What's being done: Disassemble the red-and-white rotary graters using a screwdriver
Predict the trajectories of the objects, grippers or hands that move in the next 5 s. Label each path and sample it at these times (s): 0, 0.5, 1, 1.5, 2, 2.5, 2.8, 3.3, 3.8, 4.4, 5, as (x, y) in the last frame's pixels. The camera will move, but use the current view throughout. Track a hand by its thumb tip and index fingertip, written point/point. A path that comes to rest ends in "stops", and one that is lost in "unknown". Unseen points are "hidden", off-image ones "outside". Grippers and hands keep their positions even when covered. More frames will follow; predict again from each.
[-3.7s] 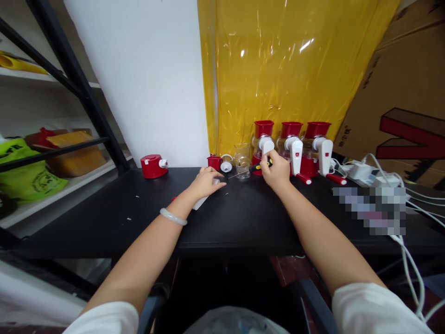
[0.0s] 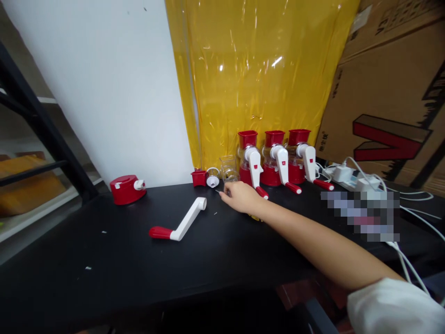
white crank with red grip: (183, 226) (183, 226) (183, 226) (184, 225) (201, 200) (210, 205) (209, 204) (207, 203) (192, 194) (194, 211) (200, 218)
white crank cover plate: hidden hidden hidden hidden hidden hidden hidden hidden (219, 193) (208, 227) (204, 236)
right hand: (220, 193)/(225, 197) (226, 193)/(222, 192) (224, 195)/(222, 195) (227, 193)/(223, 193) (217, 200)/(221, 208) (220, 197)/(222, 207) (218, 196)/(217, 204) (218, 195)/(218, 201) (230, 184)/(233, 193) (209, 223)/(208, 228) (209, 229)/(207, 225)

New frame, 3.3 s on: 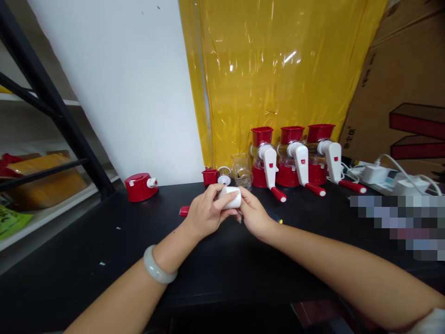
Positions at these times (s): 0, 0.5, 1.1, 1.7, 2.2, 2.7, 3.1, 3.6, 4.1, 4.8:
white crank with red grip: (221, 201) (205, 191) (206, 209) (212, 217) (213, 222) (213, 225) (215, 220) (222, 215) (221, 217) (221, 218)
white crank cover plate: hidden (233, 191) (221, 227) (218, 236) stops
left hand: (233, 211)/(235, 191) (215, 196)/(212, 178) (215, 183)/(213, 181) (228, 197)/(229, 195) (228, 194)/(228, 211) (229, 194)/(233, 209) (231, 197)/(231, 210) (232, 216)/(231, 212) (231, 218)/(228, 216) (233, 217)/(226, 217)
right hand: (232, 193)/(231, 200) (245, 181)/(247, 192) (222, 223)/(221, 229) (222, 229)/(220, 225) (229, 213)/(227, 212) (227, 214)/(230, 215) (229, 211)/(234, 213) (234, 208)/(236, 208) (234, 211)/(236, 211) (234, 212)/(235, 213)

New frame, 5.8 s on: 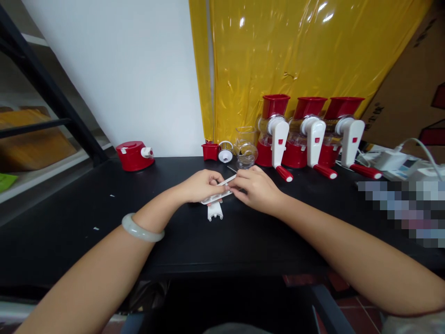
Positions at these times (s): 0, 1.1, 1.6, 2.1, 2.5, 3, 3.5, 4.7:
white crank with red grip: (218, 193) (221, 184) (223, 183) (223, 184) (224, 186) (224, 185) (224, 186) (211, 166)
small red latch button: hidden (229, 181) (231, 182) (232, 183) hidden hidden hidden (232, 191)
left hand: (231, 191)/(223, 192) (224, 188)/(221, 187) (226, 190)/(225, 188) (226, 191)/(226, 188) (225, 193)/(231, 184) (224, 193)/(234, 183) (224, 193)/(233, 183) (209, 172)/(209, 171)
right hand: (231, 189)/(231, 189) (236, 190)/(235, 192) (237, 180)/(233, 166) (236, 182)/(233, 169) (234, 184)/(234, 175) (236, 184)/(233, 175) (236, 185)/(233, 178) (237, 178)/(235, 164)

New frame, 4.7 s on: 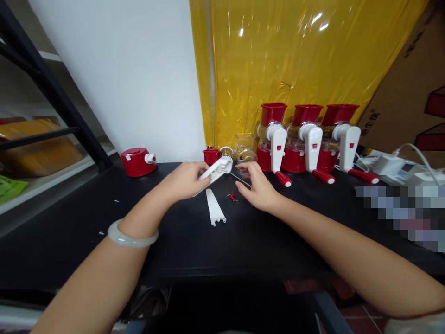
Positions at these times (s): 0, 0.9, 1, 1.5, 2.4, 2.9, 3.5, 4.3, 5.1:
white crank with red grip: (212, 172) (164, 189) (163, 189) (163, 186) (166, 186) (167, 187) (168, 193) (165, 195) (156, 192)
white crank cover plate: (215, 209) (196, 203) (193, 204) (172, 185) (171, 187) (170, 189) (173, 195) (170, 195) hidden
left hand: (211, 178)/(210, 177) (171, 193)/(163, 191) (173, 193)/(163, 187) (173, 194)/(174, 195) (169, 193)/(164, 185) (167, 198)/(166, 185) (172, 204)/(169, 188) (170, 202)/(167, 189) (160, 200)/(158, 197)
right hand: (237, 183)/(235, 170) (209, 211)/(211, 209) (195, 199)/(204, 193) (189, 177)/(188, 170) (191, 185)/(190, 181) (192, 186)/(189, 184) (183, 189)/(183, 189) (180, 192)/(181, 190) (187, 170)/(192, 174)

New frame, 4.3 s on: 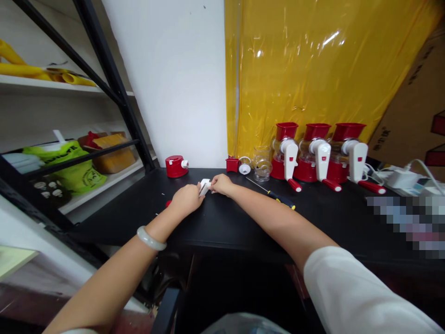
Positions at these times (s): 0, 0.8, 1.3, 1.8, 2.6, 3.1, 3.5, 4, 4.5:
black and yellow screwdriver: (271, 194) (271, 194) (271, 194) (271, 194) (271, 194) (271, 194) (268, 189) (269, 178) (270, 163)
white crank with red grip: (200, 189) (194, 187) (193, 186) (194, 185) (185, 194) stops
clear plastic grater housing: (261, 164) (261, 164) (261, 164) (262, 162) (255, 156) (242, 161) (228, 159) (222, 153) (214, 160)
left hand: (202, 196)/(200, 186) (195, 193)/(193, 192) (192, 191)/(190, 190) (197, 191)/(189, 185) (236, 164)/(244, 160) (232, 154)/(248, 160) (228, 157)/(232, 159) (225, 161)/(224, 160) (218, 160)/(216, 161)
right hand: (208, 189)/(210, 188) (216, 172)/(218, 176) (254, 154)/(264, 141) (258, 155)/(272, 141) (271, 139)/(268, 140) (244, 158)/(241, 161) (263, 189)/(268, 186) (270, 186)/(275, 186) (274, 169)/(280, 171)

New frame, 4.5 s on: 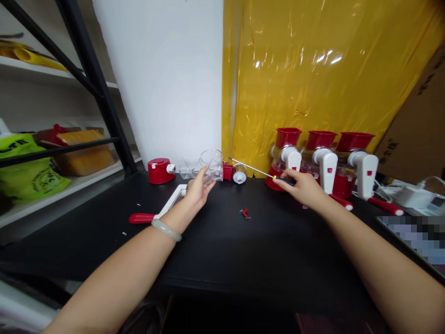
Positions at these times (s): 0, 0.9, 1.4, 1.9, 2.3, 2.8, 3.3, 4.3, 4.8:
clear plastic grater housing: (204, 167) (210, 170) (212, 171) (213, 170) (211, 170) (211, 171) (212, 171) (212, 172) (215, 170)
left hand: (209, 168)/(206, 168) (213, 168)/(212, 171) (214, 169)/(214, 171) (215, 169)/(214, 172) (213, 170)/(213, 172) (213, 169)/(213, 172) (216, 170)/(215, 174) (216, 172)/(215, 173) (219, 172)/(217, 172)
right hand: (275, 182)/(282, 185) (273, 187)/(278, 186) (291, 166)/(294, 169) unknown

